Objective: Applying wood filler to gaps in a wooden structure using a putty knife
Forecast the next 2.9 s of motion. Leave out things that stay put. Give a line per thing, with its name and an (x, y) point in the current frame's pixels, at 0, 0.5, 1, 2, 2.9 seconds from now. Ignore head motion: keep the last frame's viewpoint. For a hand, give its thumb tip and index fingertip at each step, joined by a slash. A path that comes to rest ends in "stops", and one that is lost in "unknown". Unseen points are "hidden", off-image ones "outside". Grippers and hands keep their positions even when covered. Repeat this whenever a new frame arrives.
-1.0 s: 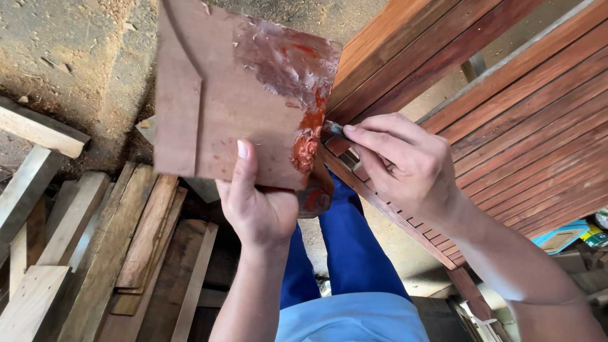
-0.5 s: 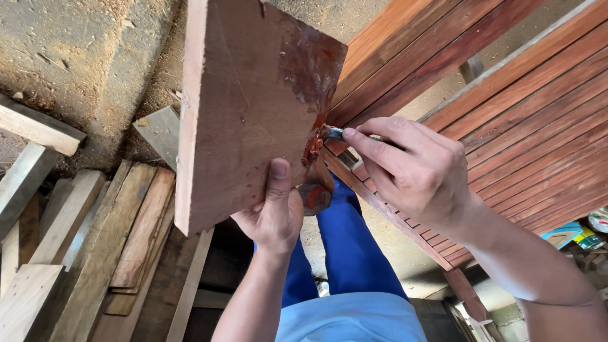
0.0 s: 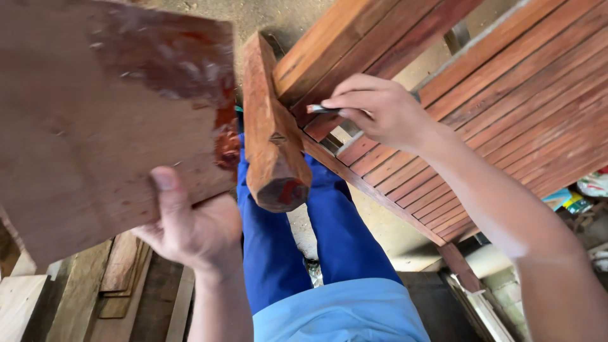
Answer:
plywood board with red wood filler: (109, 123) (133, 128) (135, 127) (135, 133) (155, 146)
metal putty knife: (326, 109) (359, 64) (356, 69) (306, 126) (334, 134)
left hand: (166, 173)/(104, 166) (174, 178)/(119, 165) (182, 175)/(130, 163) (181, 183)/(131, 166) (175, 201)/(131, 167)
right hand: (340, 112)/(324, 106) (317, 99)/(307, 105) (315, 102)/(329, 116) (308, 138)/(310, 130) (318, 129)/(316, 118)

